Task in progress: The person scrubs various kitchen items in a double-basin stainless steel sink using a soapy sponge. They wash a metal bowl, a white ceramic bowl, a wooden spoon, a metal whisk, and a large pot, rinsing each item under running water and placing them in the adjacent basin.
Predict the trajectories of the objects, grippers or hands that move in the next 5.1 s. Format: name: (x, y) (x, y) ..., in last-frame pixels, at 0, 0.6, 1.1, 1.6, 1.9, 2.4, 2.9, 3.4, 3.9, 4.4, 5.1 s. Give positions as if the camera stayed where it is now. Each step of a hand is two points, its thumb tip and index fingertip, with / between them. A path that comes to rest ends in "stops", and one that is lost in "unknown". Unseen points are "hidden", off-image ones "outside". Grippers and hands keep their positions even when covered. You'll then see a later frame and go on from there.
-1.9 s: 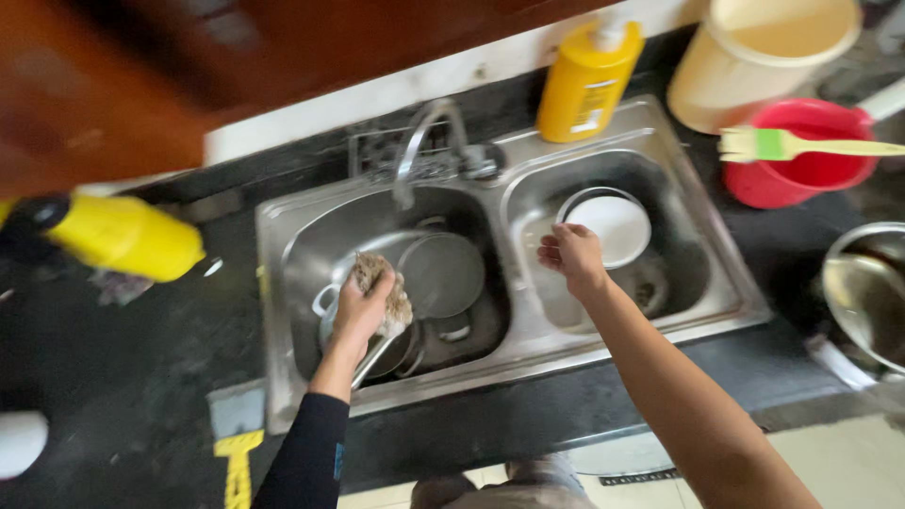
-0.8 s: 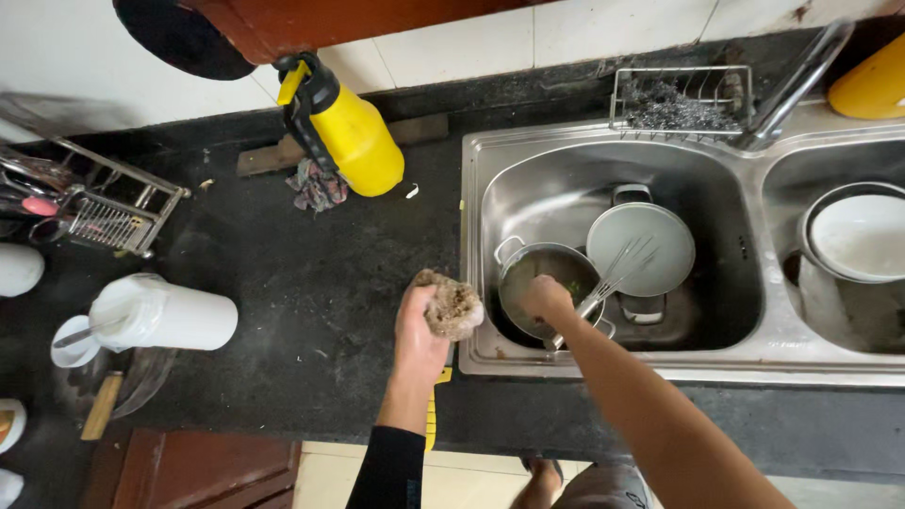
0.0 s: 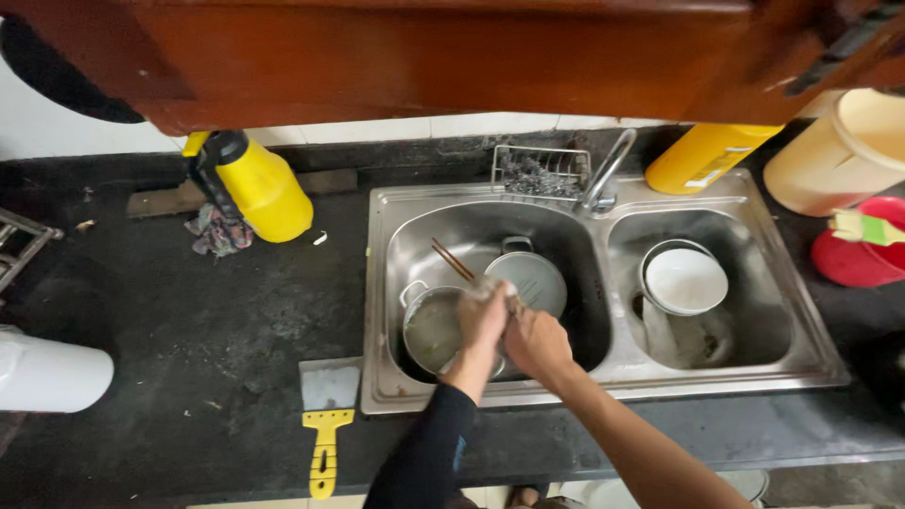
soapy brown dish sponge: (491, 296) (432, 243) (504, 288) (431, 247) (459, 264) (488, 284) (506, 269) (577, 294) (440, 320) (396, 331) (471, 262)
wooden chopsticks: (471, 279) (501, 293) (474, 246) (469, 287) (473, 274) (468, 261) (665, 309) (663, 306) (639, 310) stops
metal whisk: (525, 294) (525, 294) (525, 294) (525, 294) (525, 294) (525, 294) (525, 294) (525, 294) (525, 294) (516, 316) (551, 352)
left hand: (505, 279)/(500, 285) (447, 227)/(444, 236) (500, 270)/(506, 274) (446, 231)/(445, 235) (479, 248)/(475, 253) (499, 268)/(494, 269) (522, 257)/(516, 257) (599, 285)/(587, 290) (452, 301)/(446, 300) (405, 312)/(406, 313) (492, 255)/(483, 255)
right hand: (513, 317)/(514, 315) (555, 337)/(543, 323) (506, 295)/(500, 287) (496, 314)/(492, 322) (503, 317)/(495, 336) (522, 323)/(520, 339) (705, 379)/(696, 372) (657, 332)/(664, 340) (507, 315)/(506, 312) (502, 303)/(500, 317) (554, 367)/(575, 342)

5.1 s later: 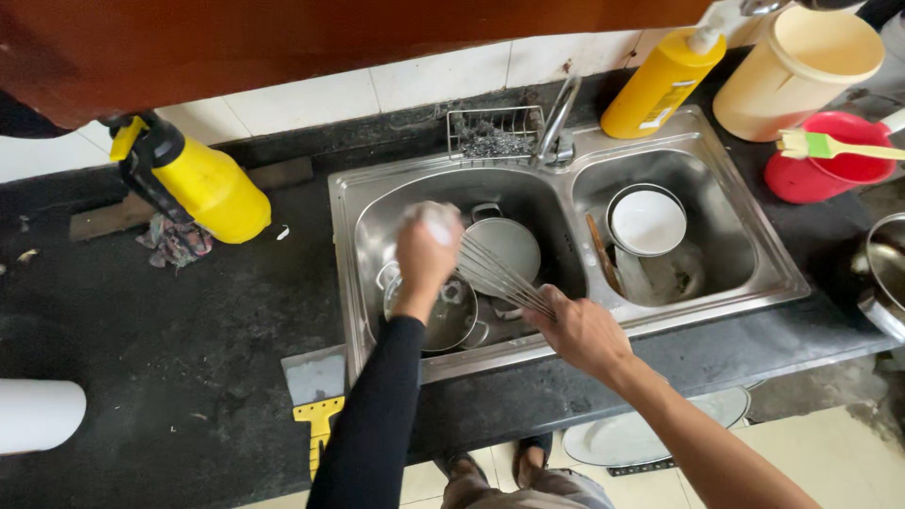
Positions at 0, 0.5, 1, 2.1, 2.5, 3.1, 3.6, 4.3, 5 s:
soapy brown dish sponge: (434, 223) (480, 251) (416, 223) (484, 250) (421, 204) (457, 250) (432, 239) (425, 225) (409, 196)
metal whisk: (520, 290) (521, 251) (537, 245) (517, 233) (528, 240) (497, 235) (507, 240) (502, 230) (515, 240)
left hand: (454, 213)/(445, 215) (483, 235)/(478, 231) (430, 215)/(426, 212) (488, 231)/(492, 223) (433, 207)/(429, 192) (471, 229)/(474, 227) (442, 227)/(443, 221) (417, 202)/(428, 197) (423, 201)/(416, 194)
right hand: (529, 313)/(547, 287) (525, 276)/(533, 261) (541, 269)/(538, 232) (521, 257)/(522, 229) (536, 261)/(547, 244) (503, 253)/(507, 260) (507, 259)/(517, 242) (511, 249)/(518, 242) (515, 265)/(526, 247)

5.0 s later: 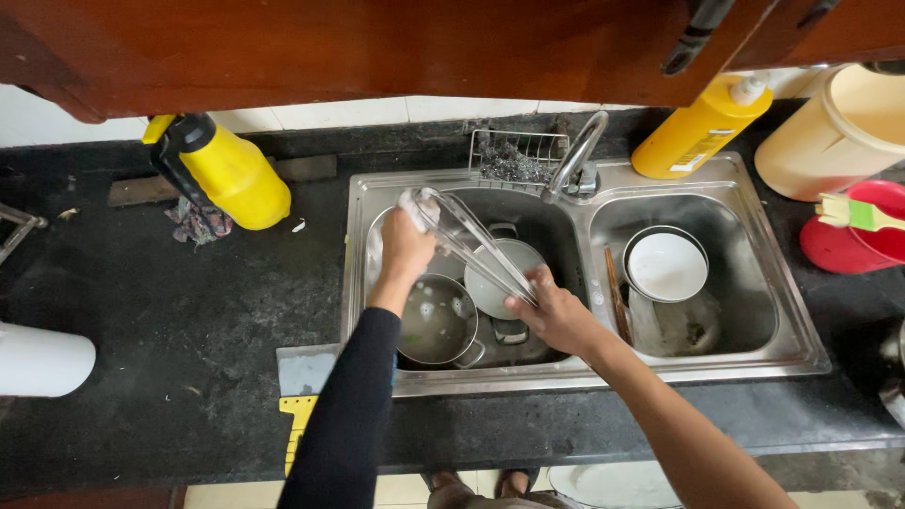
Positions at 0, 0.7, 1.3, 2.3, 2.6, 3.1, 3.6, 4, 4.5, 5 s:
soapy brown dish sponge: (420, 213) (426, 227) (456, 265) (423, 230) (488, 261) (424, 224) (477, 263) (426, 233) stops
metal whisk: (509, 277) (518, 275) (501, 273) (523, 267) (497, 258) (517, 281) (501, 279) (531, 305) (543, 285) (541, 288)
left hand: (433, 220)/(427, 212) (439, 224)/(439, 214) (464, 251)/(471, 253) (417, 207)/(431, 210) (475, 252)/(484, 250) (434, 240)/(424, 211) (458, 254)/(468, 259) (433, 243)/(429, 210) (441, 233)/(432, 212) (431, 250)/(427, 227)
right hand: (510, 300)/(527, 282) (523, 295)/(537, 273) (514, 284)/(516, 288) (529, 282)/(541, 282) (504, 272)/(507, 272) (529, 300)/(546, 281) (508, 272)/(502, 307) (538, 301)/(552, 338) (548, 293)/(571, 312) (527, 301)/(556, 284)

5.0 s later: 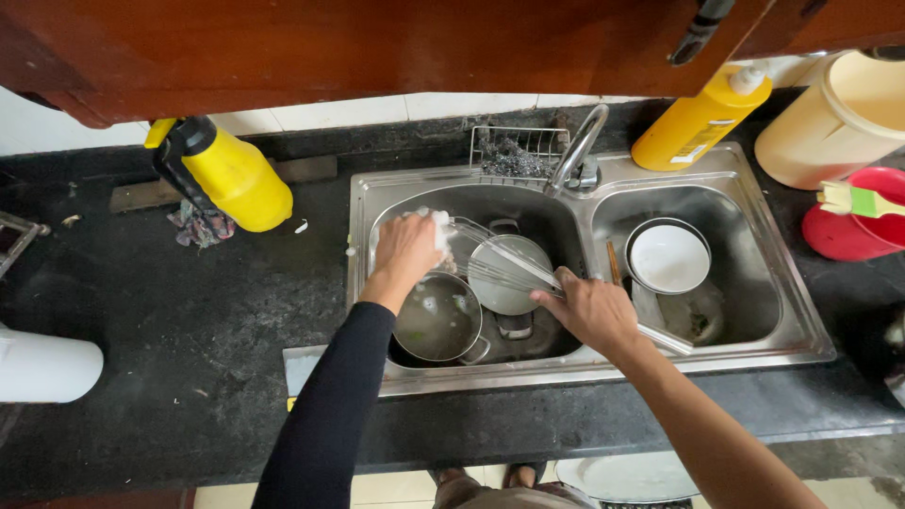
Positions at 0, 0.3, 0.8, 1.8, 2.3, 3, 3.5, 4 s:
soapy brown dish sponge: (436, 235) (434, 231) (455, 253) (416, 244) (394, 233) (452, 233) (519, 257) (485, 282)
metal whisk: (547, 283) (552, 279) (561, 281) (521, 289) (516, 270) (532, 298) (670, 306) (644, 300)
left hand: (436, 247)/(431, 225) (446, 247)/(445, 221) (458, 245)/(454, 226) (433, 243)/(433, 235) (402, 226)/(404, 211) (460, 247)/(459, 239) (524, 244)/(527, 245) (491, 275)/(469, 257)
right hand: (534, 296)/(562, 278) (543, 290)/(566, 276) (539, 293)/(564, 265) (506, 294)/(524, 274) (507, 275)/(531, 264) (524, 315)/(553, 285) (656, 310)/(666, 304) (635, 310)/(645, 294)

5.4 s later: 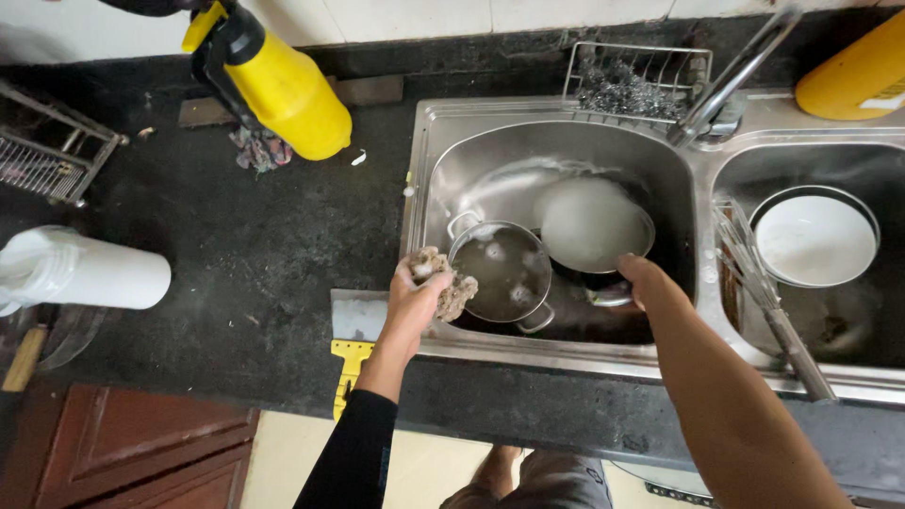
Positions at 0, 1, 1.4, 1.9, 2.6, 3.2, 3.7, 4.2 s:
soapy brown dish sponge: (443, 283) (449, 289) (445, 291) (535, 242) (580, 291) (575, 216) (630, 311) (629, 287)
large two-handled pot with dark exterior: (595, 226) (625, 206) (604, 225) (573, 239) (579, 260) (581, 274) (633, 278) (626, 252)
left hand: (449, 275)/(430, 256) (456, 276)/(447, 259) (451, 277)/(447, 259) (575, 264)/(557, 241) (581, 309)/(593, 297) (590, 249)/(597, 211) (636, 333)/(647, 306) (659, 304)/(668, 274)
right hand: (614, 258)/(609, 267) (644, 256)/(702, 224) (665, 260)/(695, 200) (626, 264)/(617, 251) (660, 249)/(645, 222) (673, 248)/(655, 213) (715, 258)/(692, 214) (698, 251)/(700, 197)

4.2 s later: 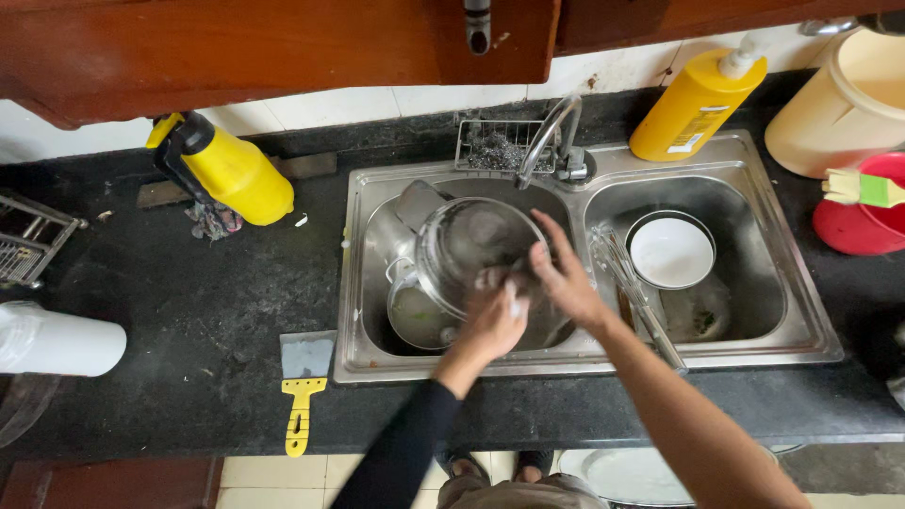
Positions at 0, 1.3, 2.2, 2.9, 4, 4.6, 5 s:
soapy brown dish sponge: (505, 290) (474, 284) (453, 275) (430, 269) (462, 293) (478, 295) (306, 296)
large two-handled pot with dark exterior: (484, 257) (451, 251) (430, 237) (430, 251) (447, 275) (418, 265) (328, 264)
left hand: (526, 300)/(532, 276) (480, 311)/(485, 304) (466, 306)/(468, 290) (444, 301)/(447, 287) (472, 320)/(473, 320) (487, 299)/(484, 279) (311, 304)/(312, 285)
right hand: (535, 251)/(537, 215) (493, 266)/(510, 255) (481, 253)/(506, 232) (492, 244)/(504, 206) (506, 247)/(502, 227) (482, 245)/(487, 219) (395, 239)/(404, 239)

